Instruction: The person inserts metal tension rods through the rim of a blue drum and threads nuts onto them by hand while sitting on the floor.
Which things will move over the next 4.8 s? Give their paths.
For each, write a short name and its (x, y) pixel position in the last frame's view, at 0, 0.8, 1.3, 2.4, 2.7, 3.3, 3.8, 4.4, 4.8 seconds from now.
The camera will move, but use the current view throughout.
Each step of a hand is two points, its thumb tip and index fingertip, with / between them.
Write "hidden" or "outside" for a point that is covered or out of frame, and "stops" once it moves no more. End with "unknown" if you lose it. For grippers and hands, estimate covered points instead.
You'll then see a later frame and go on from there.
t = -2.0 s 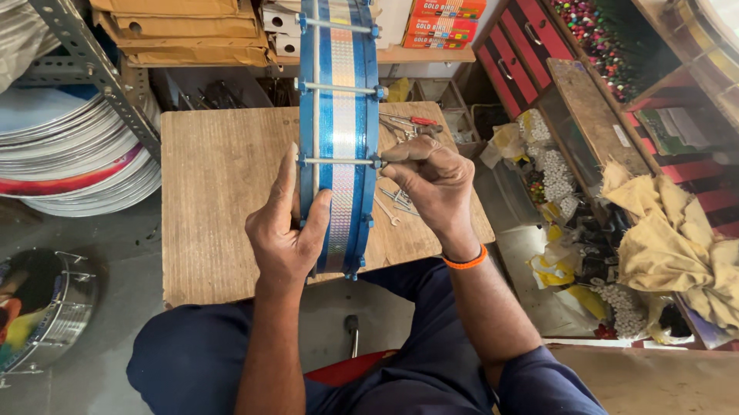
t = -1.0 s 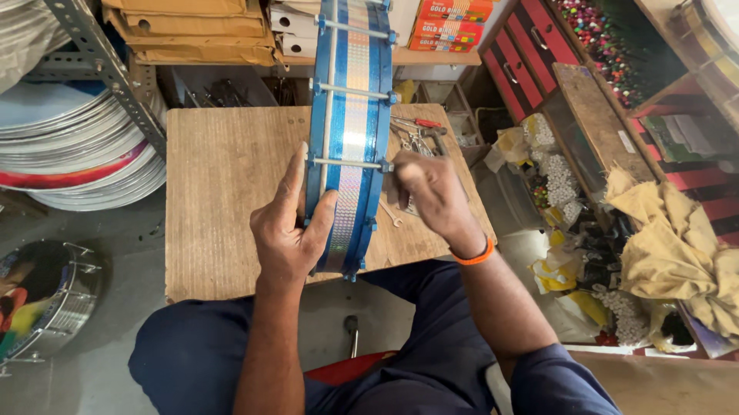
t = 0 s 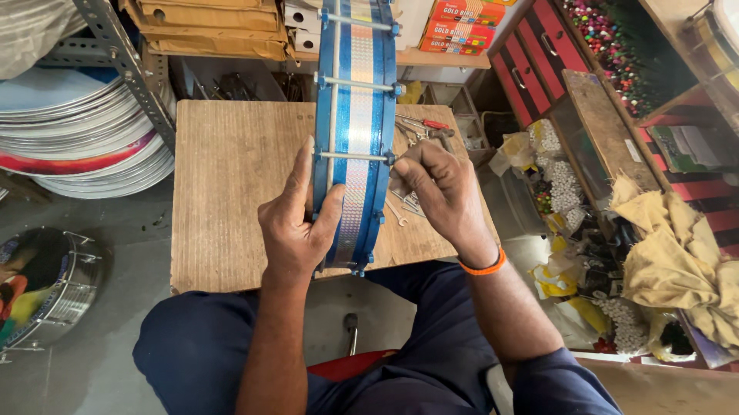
blue drum with holographic stripe: (356, 129) (361, 132) (340, 126) (352, 153) (352, 161) (337, 135) (336, 119) (338, 134) (339, 152)
small metal nut: (396, 159) (403, 164) (384, 116) hidden hidden hidden hidden (382, 65) (385, 62)
left hand: (338, 183)/(306, 136) (345, 187)/(312, 139) (340, 154)/(300, 101) (328, 142)/(316, 105) (336, 178)/(312, 127) (343, 199)/(297, 142) (343, 198)/(298, 140) (335, 214)/(305, 149) (325, 212)/(304, 154)
right hand: (398, 164)/(400, 169) (404, 171)/(411, 164) (355, 213)/(364, 176) (364, 150)/(379, 115) (362, 134)/(357, 131) (416, 192)/(418, 184) (407, 185)/(403, 182) (415, 202)/(415, 191) (418, 204)/(413, 199)

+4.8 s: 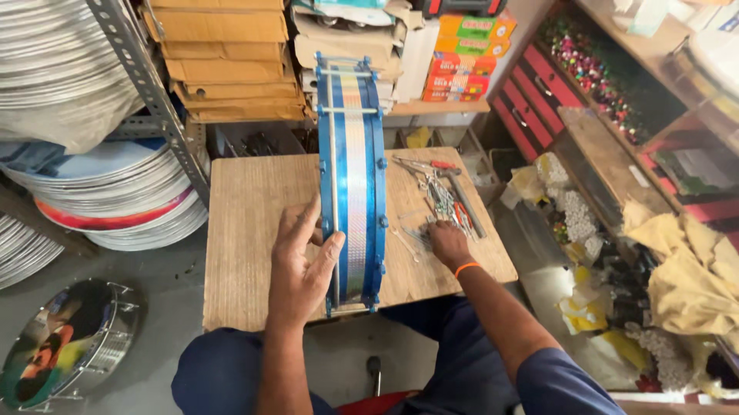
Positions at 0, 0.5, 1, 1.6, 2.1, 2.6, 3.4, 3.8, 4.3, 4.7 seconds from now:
blue drum with holographic stripe: (351, 184) (351, 178) (341, 171) (344, 182) (344, 180) (345, 177) (341, 169) (338, 170) (339, 172) (334, 169)
metal tension rod: hidden (394, 215) (336, 195) (271, 173) (286, 171) (307, 158) (337, 156) (340, 155) (335, 159) (331, 157)
small metal nut: (383, 111) (368, 116) (355, 120) hidden hidden hidden hidden hidden hidden hidden
left hand: (342, 236)/(322, 188) (313, 232)/(312, 210) (283, 208)/(276, 198) (247, 192)/(249, 182) (264, 179)/(267, 171) (275, 159)/(280, 143) (304, 155)/(304, 137) (312, 164)/(300, 133) (331, 182)/(294, 146) (317, 184)/(291, 153)
right hand: (433, 233)/(428, 228) (425, 236)/(412, 222) (338, 259)/(319, 248) (361, 219)/(363, 201) (364, 216)/(361, 204) (363, 212)/(359, 197) (360, 212)/(358, 198) (358, 214)/(359, 194) (357, 215)/(358, 195) (349, 215)/(357, 193)

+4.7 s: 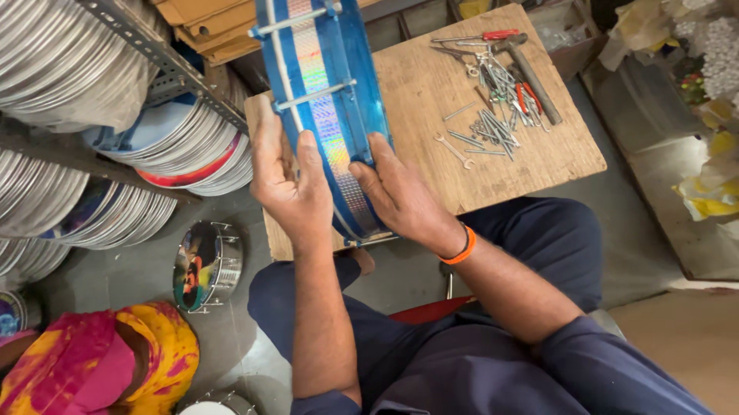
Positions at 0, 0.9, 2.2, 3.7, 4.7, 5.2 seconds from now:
blue drum with holographic stripe: (323, 110) (334, 133) (329, 123) (323, 123) (319, 123) (316, 124)
metal tension rod: (315, 96) (305, 108) (324, 109) (321, 110) (318, 110) (314, 113)
small metal nut: hidden hidden (348, 12) (336, 16) (331, 18) (327, 22)
small metal nut: hidden hidden (409, 78) (377, 93) (370, 92) (368, 94)
left hand: (305, 135)/(265, 104) (314, 142)/(282, 120) (321, 148)/(277, 120) (317, 152)/(269, 117) stops
right hand: (353, 165)/(365, 131) (483, 146)/(480, 138) (411, 79)/(408, 64) (378, 99)/(380, 80) (371, 101)/(370, 80) (371, 103)/(372, 81)

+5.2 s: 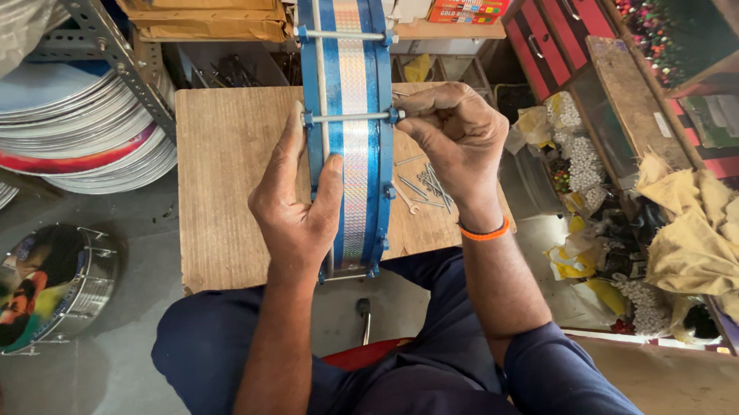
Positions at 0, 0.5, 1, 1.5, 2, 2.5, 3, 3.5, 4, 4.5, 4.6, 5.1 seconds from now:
right hand: (400, 124)/(410, 104) (402, 122)/(408, 109) (402, 127)/(413, 109) (402, 124)/(409, 108) (434, 118)/(411, 100) (398, 128)/(408, 112) (395, 122)/(408, 109) (393, 123)/(403, 103) (394, 118)/(398, 108) (399, 120)/(404, 106) (400, 121)/(408, 114) (439, 123)/(438, 105)

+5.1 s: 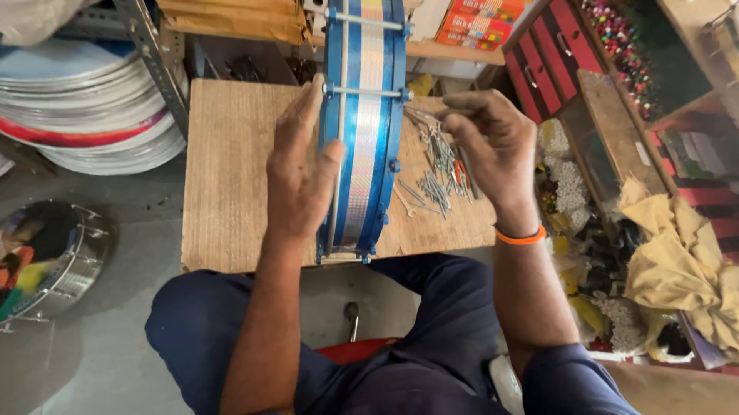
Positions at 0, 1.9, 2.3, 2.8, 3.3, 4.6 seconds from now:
blue drum with holographic stripe: (363, 121) (378, 185) (378, 185) (378, 185) (377, 148) (371, 149)
metal tension rod: hidden (486, 199) (416, 283) (355, 269) (285, 157) (354, 164)
small metal nut: (411, 29) hidden hidden hidden hidden (407, 96)
left hand: (343, 138)/(318, 81) (291, 206)/(274, 216) (390, 312)/(389, 291) (324, 271)/(317, 255) (249, 161)/(232, 143) (322, 161)/(311, 153)
right hand: (450, 117)/(450, 100) (472, 218)/(477, 197) (417, 293)/(417, 282) (399, 282)/(411, 248) (367, 212)/(373, 174) (363, 221)/(368, 184)

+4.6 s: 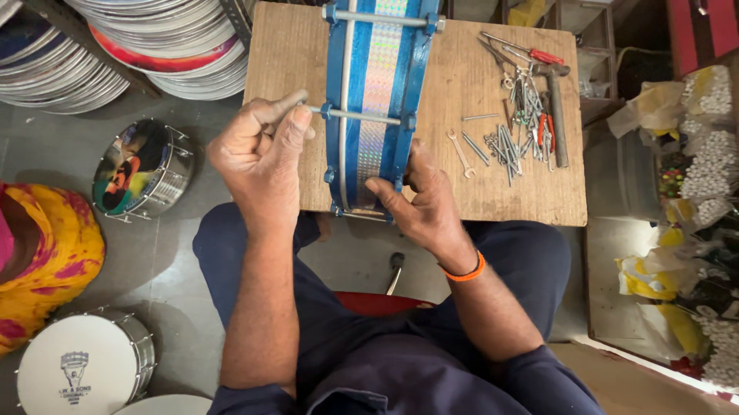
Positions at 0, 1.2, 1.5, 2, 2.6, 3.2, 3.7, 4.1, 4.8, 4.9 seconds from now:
blue drum with holographic stripe: (376, 98) (378, 94) (379, 92) (376, 94) (376, 96) (401, 97) (402, 78) (390, 96) (397, 50) (397, 45)
metal tension rod: (352, 115) (363, 117) (364, 116) (363, 119) (369, 121) (404, 41) hidden hidden (383, 39) (381, 41)
left hand: (307, 110)/(300, 99) (314, 112)/(307, 105) (315, 111)/(306, 101) (313, 112)/(307, 102) (338, 148)/(314, 110) (353, 91)/(335, 39) (373, 38)/outside (381, 49)/outside (377, 91)/(324, 23) (381, 89)/(325, 23)
right hand: (370, 184)/(380, 140) (369, 184)/(384, 138) (369, 183)/(383, 139) (369, 184)/(380, 145) (369, 183)/(382, 141) (402, 132)/(408, 92) (413, 74)/(429, 28) (399, 79)/(424, 36) (490, 120)/(491, 118) (485, 118)/(490, 118)

